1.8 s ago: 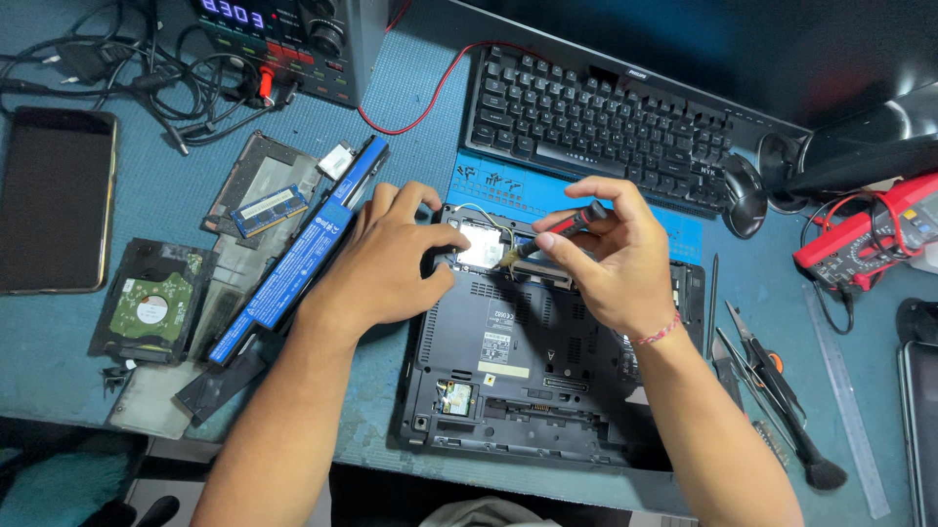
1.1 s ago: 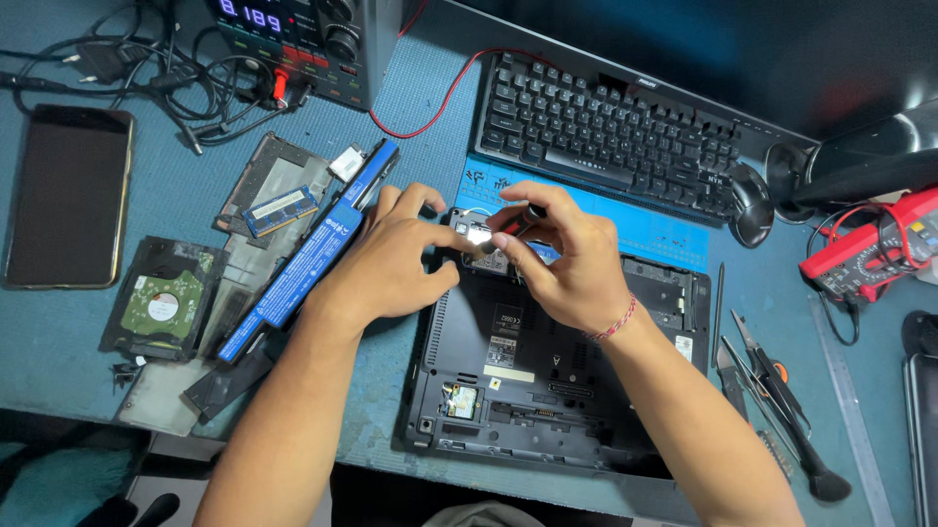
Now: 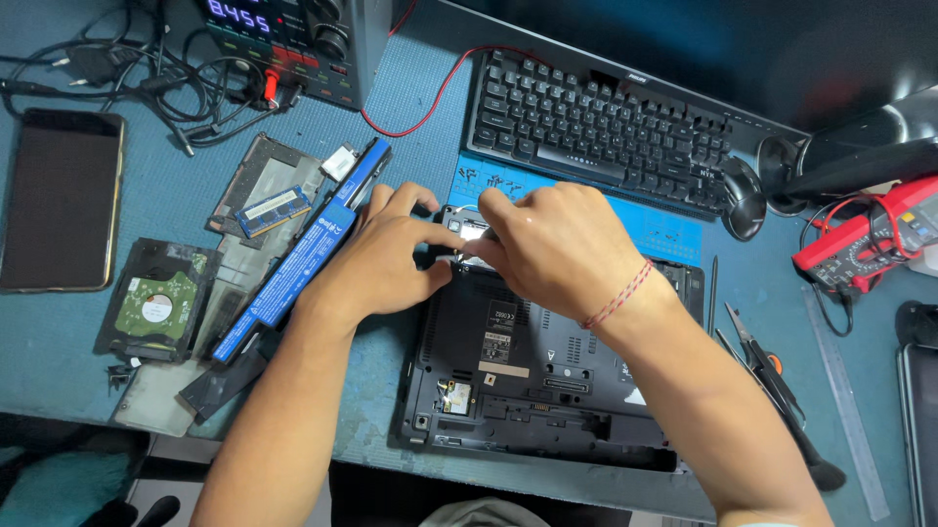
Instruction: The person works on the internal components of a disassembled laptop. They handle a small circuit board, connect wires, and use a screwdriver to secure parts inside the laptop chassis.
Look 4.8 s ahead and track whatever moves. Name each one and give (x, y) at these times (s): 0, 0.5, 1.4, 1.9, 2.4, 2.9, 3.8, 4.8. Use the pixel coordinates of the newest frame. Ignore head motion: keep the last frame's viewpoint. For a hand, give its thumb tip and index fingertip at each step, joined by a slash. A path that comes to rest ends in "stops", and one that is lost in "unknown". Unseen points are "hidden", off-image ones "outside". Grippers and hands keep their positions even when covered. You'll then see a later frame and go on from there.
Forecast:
left hand: (448, 269)/(460, 259) (450, 270)/(458, 257) (452, 264)/(457, 259) (448, 267)/(461, 257) (453, 265)/(459, 260) (454, 267)/(455, 261) (461, 266)/(454, 260) (471, 256)/(474, 257)
right hand: (484, 239)/(508, 224) (485, 243)/(501, 229) (489, 242)/(506, 222) (484, 247)/(491, 225) (485, 240)/(500, 218) (477, 246)/(496, 212) (466, 240)/(492, 215) (720, 359)/(725, 349)

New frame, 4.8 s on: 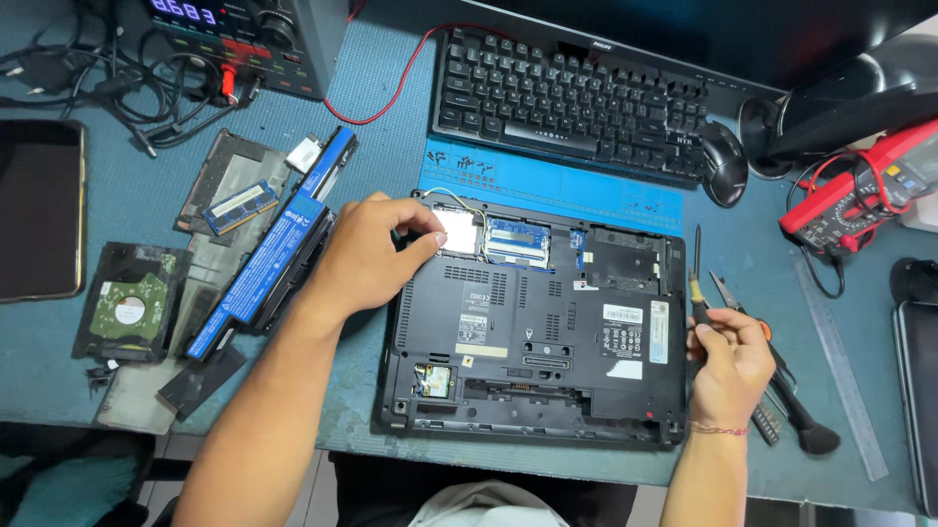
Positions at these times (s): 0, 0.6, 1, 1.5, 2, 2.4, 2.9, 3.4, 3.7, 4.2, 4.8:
small screwdriver with red and yellow handle: (699, 310) (696, 346) (688, 356) hidden hidden hidden hidden hidden hidden hidden hidden
thin white antenna wire: (457, 199) (457, 199) (457, 199) (457, 199) (437, 207) (433, 217) (430, 219) (439, 219) (432, 200) stops
left hand: (439, 238)/(443, 239) (437, 231)/(444, 229) (425, 233)/(434, 232) (418, 240)/(432, 230) (416, 241)/(430, 235) (422, 241)/(427, 219) (429, 241)/(414, 214) (384, 215)/(372, 188) (415, 237)/(409, 204) (416, 245)/(412, 230) (419, 239)/(417, 230)
right hand: (704, 327)/(709, 317) (695, 366)/(700, 353) (693, 373)/(690, 359) (524, 253)/(502, 250) (441, 218)/(441, 216) (429, 235)/(436, 233) (440, 235)/(438, 237) (451, 227)/(448, 230) (444, 228)/(439, 233) (440, 229)/(436, 235) (444, 214)/(438, 216)

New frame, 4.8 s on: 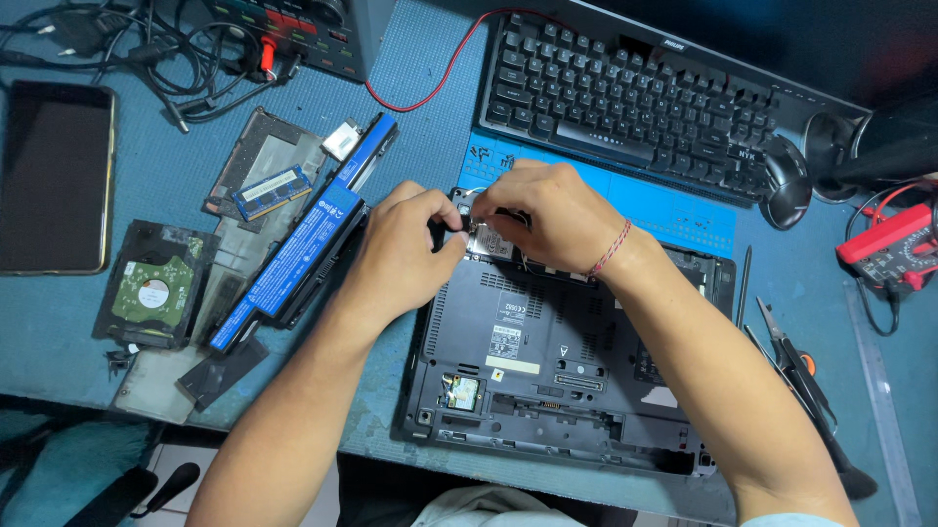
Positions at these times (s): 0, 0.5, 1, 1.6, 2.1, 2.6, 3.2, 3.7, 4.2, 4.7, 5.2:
thin white antenna wire: (473, 196) (472, 215) (479, 199) (480, 214) (499, 201) (499, 201) (499, 201) (499, 201) (475, 200) (475, 207) (503, 215)
left hand: (458, 243)/(457, 232) (460, 239)/(456, 229) (462, 243)/(457, 230) (459, 241)/(457, 228) (459, 248)/(463, 241) (462, 246)/(460, 248) (460, 248)/(461, 241) (462, 249)/(459, 247) (467, 244)/(456, 203) (464, 221)/(462, 216) (463, 230)/(459, 235)
right hand: (487, 219)/(481, 221) (489, 225)/(480, 226) (488, 204)/(477, 195) (486, 222)/(476, 216) (545, 238)/(530, 194) (607, 297)/(595, 285) (604, 295)/(588, 284) (582, 251)/(567, 238) (490, 198)/(483, 196) (484, 207)/(481, 204) (512, 219)/(509, 221)

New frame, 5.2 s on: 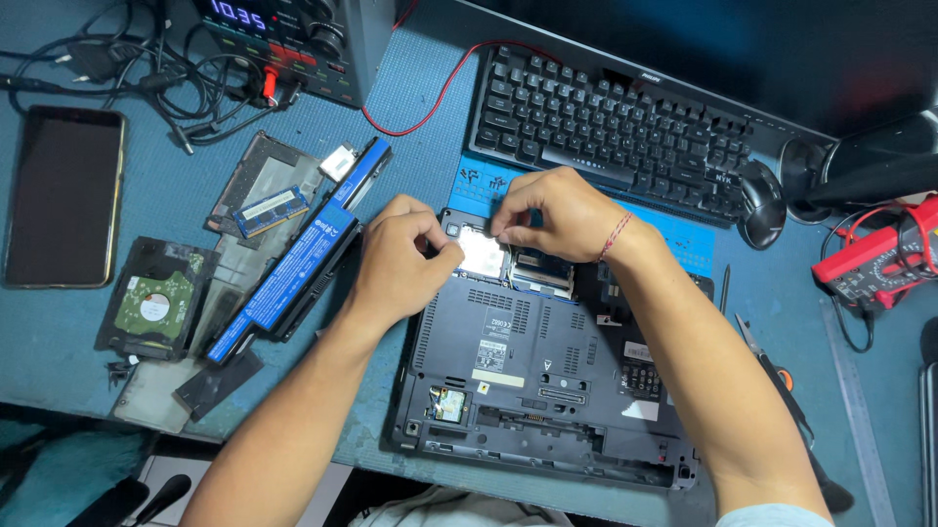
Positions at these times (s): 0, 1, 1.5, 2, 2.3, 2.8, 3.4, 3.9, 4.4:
thin white antenna wire: (490, 234) (457, 244) (473, 232) (505, 236) (505, 241) (503, 258) (481, 235) (470, 228) (475, 229)
left hand: (452, 248)/(448, 252) (450, 261)/(445, 247) (452, 273)/(453, 253) (449, 270)/(459, 231) (454, 275)/(464, 236) (454, 275)/(462, 240) (474, 258)/(478, 242) (454, 241)/(460, 235) (449, 237)/(461, 232)
right hand: (498, 238)/(495, 240) (472, 245)/(464, 251) (482, 235)/(478, 233) (518, 230)/(514, 233) (516, 247)/(513, 245) (519, 261)/(509, 264) (492, 242)/(493, 245) stops

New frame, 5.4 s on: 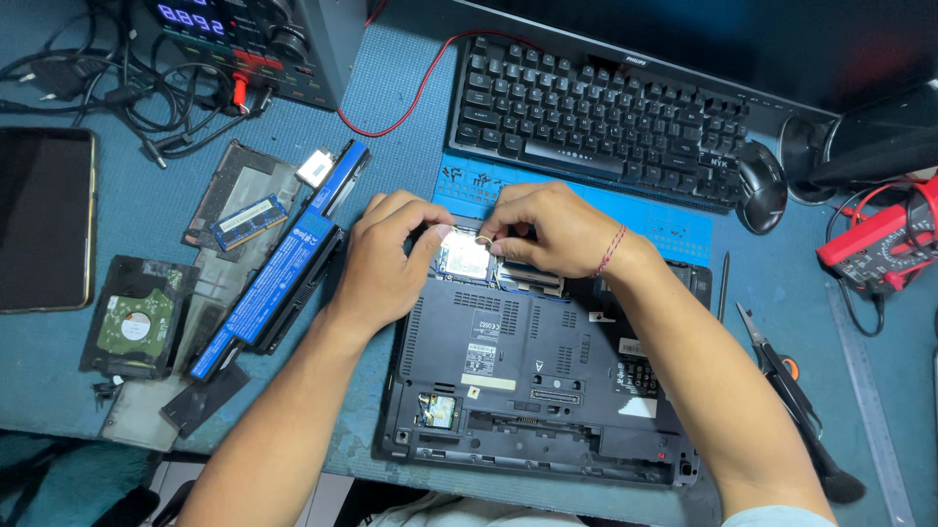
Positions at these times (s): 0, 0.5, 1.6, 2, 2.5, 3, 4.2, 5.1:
thin white antenna wire: (476, 236) (474, 237) (467, 243) (463, 251) (454, 244) (455, 240) (444, 241) (446, 245)
left hand: (442, 222)/(452, 223) (435, 241)/(442, 238) (444, 246)/(449, 244) (441, 255)/(456, 250) (431, 265)/(443, 263) (434, 254)/(448, 256) (434, 262)/(439, 261) (429, 287)/(426, 270)
right hand: (488, 250)/(493, 247) (480, 248)/(483, 247) (486, 247)/(480, 241) (476, 246)/(475, 247) (469, 248)/(473, 247) (466, 240)/(475, 242) (464, 237)/(455, 243) (468, 236)/(466, 235)

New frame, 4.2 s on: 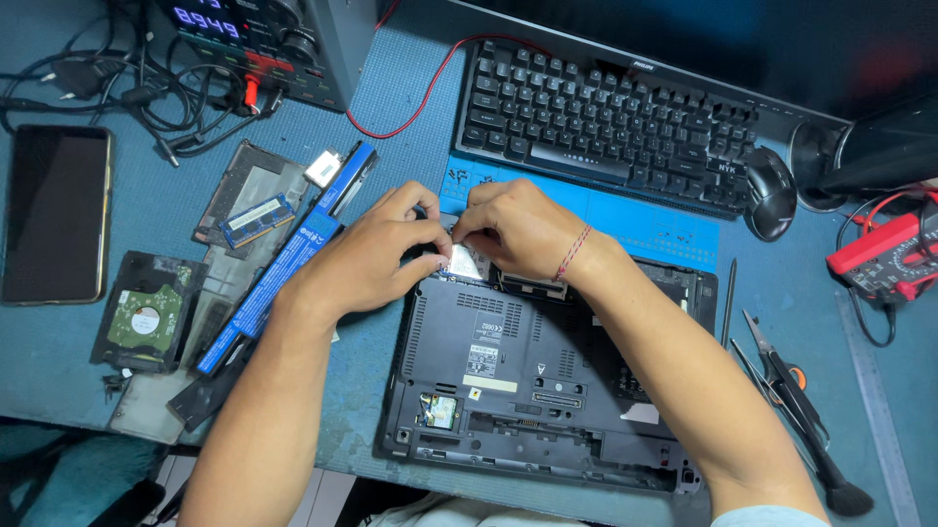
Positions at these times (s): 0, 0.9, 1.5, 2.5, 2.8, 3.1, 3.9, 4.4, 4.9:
left hand: (439, 263)/(444, 261) (434, 287)/(431, 270) (439, 276)/(440, 272) (438, 265)/(436, 265) (438, 246)/(437, 241) (441, 247)/(439, 238) (447, 250)/(442, 231) stops

